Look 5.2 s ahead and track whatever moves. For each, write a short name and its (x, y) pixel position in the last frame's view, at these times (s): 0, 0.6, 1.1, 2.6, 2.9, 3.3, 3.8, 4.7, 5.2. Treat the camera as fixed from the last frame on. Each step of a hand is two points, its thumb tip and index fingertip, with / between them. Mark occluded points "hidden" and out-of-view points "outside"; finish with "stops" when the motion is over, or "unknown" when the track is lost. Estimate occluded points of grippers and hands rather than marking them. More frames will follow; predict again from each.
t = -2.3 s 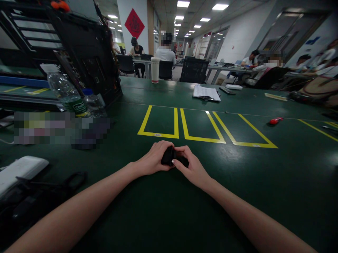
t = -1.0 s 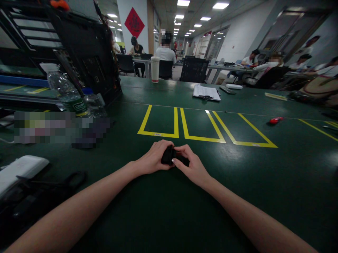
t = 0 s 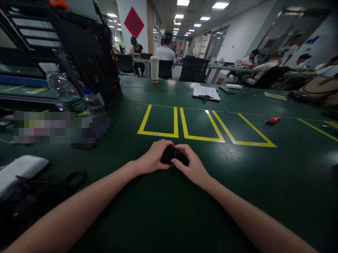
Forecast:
right hand: (174, 160)/(173, 149) (174, 161)/(172, 150) (174, 163)/(174, 149) (172, 161)/(173, 155) stops

